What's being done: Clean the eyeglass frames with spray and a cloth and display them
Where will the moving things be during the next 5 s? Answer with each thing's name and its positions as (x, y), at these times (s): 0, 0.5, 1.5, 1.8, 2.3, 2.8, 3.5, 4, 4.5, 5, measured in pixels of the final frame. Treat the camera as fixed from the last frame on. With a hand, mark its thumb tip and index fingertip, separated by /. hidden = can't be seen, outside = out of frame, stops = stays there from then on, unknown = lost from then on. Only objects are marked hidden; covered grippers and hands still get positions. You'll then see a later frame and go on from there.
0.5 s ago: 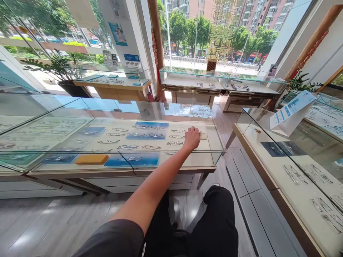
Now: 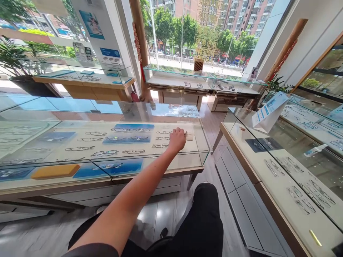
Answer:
beige cleaning cloth: (188, 136) (188, 135) (187, 136) (186, 137) (118, 139) (101, 145) stops
small white spray bottle: (315, 151) (315, 151) (317, 144) (246, 135) (195, 135) stops
display drawer with blue portrait card: (158, 175) (158, 175) (158, 175) (158, 175) (158, 175) (158, 175) (163, 174) (160, 187) (157, 203) (152, 222)
left hand: (185, 134)/(185, 134) (186, 132)/(183, 132) (183, 133)/(182, 134) (182, 136)/(182, 136) (119, 140)/(117, 141) (109, 169)/(101, 167) (145, 171)/(147, 173) unknown

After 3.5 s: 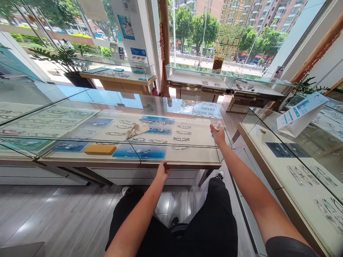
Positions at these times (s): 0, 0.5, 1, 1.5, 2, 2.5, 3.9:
display drawer with blue portrait card: (181, 165) (179, 176) (177, 189) (172, 204) stops
clear-framed eyeglasses: (181, 147) (181, 147) (181, 147) (181, 147) (181, 147) (178, 147) (176, 140)
black-framed eyeglasses: (182, 139) (182, 139) (182, 139) (182, 139) (182, 139) (177, 139) (175, 134)
right hand: (210, 125)/(213, 130) (217, 125)/(224, 126) (218, 142)/(221, 132) (179, 170)/(177, 166) (181, 150)/(181, 143) (180, 148)/(181, 145) (183, 140)/(184, 141)

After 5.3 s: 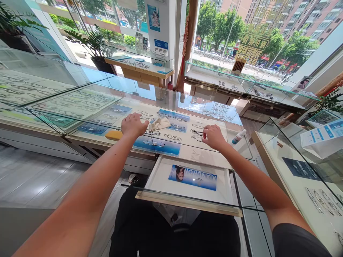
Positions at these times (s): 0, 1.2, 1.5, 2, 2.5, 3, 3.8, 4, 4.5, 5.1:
thin dark-rimmed eyeglasses: (197, 126) (197, 126) (197, 126) (194, 130) (196, 147) (192, 165) (201, 121) (200, 123) (203, 119) (203, 123)
thin metal-framed eyeglasses: (197, 126) (197, 126) (197, 126) (194, 130) (197, 146) (193, 160) (201, 119) (200, 121) (203, 117) (203, 122)
right hand: (203, 139)/(204, 140) (195, 132)/(197, 129) (199, 132)/(198, 129) (199, 132)/(197, 132) (196, 149)/(195, 147) (202, 162)/(203, 161) (208, 121)/(206, 121) (206, 123)/(205, 123) (208, 119)/(207, 120) (208, 123)/(208, 125)

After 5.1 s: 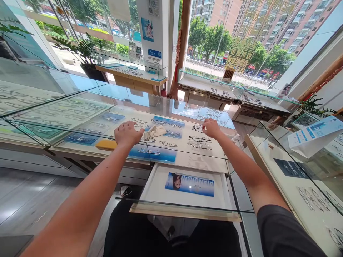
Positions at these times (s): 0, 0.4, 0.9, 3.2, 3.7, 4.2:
display drawer with blue portrait card: (185, 213) (185, 213) (185, 213) (185, 213) (183, 203) (181, 193)
right hand: (204, 129)/(204, 131) (206, 132)/(206, 133) (202, 133)/(202, 134) (212, 199)/(214, 196) unknown

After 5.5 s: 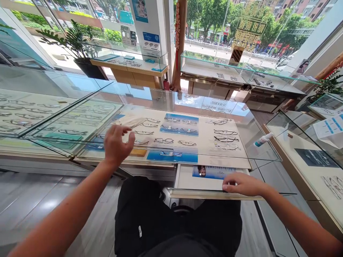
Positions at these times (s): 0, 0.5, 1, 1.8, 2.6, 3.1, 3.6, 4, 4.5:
white display drawer with dark item: (128, 163) (126, 163) (120, 170) (107, 196) (105, 193) stops
clear-framed eyeglasses: (227, 146) (227, 146) (227, 146) (227, 146) (227, 146) (227, 146) (227, 146) (224, 143) (221, 133)
black-framed eyeglasses: (226, 139) (226, 139) (226, 139) (226, 139) (226, 139) (226, 139) (226, 139) (226, 139) (220, 129)
thin eyeglasses with reflective lenses: (171, 153) (171, 153) (171, 153) (169, 155) (169, 151) (173, 143) (182, 144) stops
left hand: (132, 135)/(131, 135) (160, 163)/(160, 167) (159, 170)/(159, 174) (170, 196)/(171, 195) stops
right hand: (222, 188)/(227, 193) (204, 203)/(214, 197) (196, 177)/(201, 180) (172, 155)/(173, 156) (178, 152)/(180, 155) (181, 144)/(183, 146) (229, 146)/(230, 146) (227, 142)/(227, 143) (224, 132)/(225, 133)

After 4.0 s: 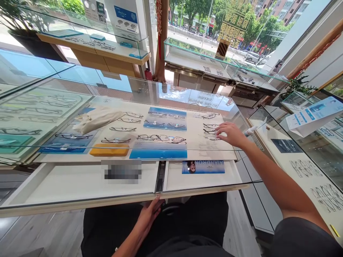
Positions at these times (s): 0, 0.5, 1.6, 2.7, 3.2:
clear-framed eyeglasses: (213, 137) (210, 127) stops
black-framed eyeglasses: (212, 131) (209, 123) stops
dark half-rim eyeglasses: hidden hidden (180, 139) (173, 136) (172, 132)
right hand: (216, 136)/(217, 137) (213, 126)/(214, 127) (177, 143)/(177, 143) (176, 134)/(176, 134) (177, 131)/(175, 131)

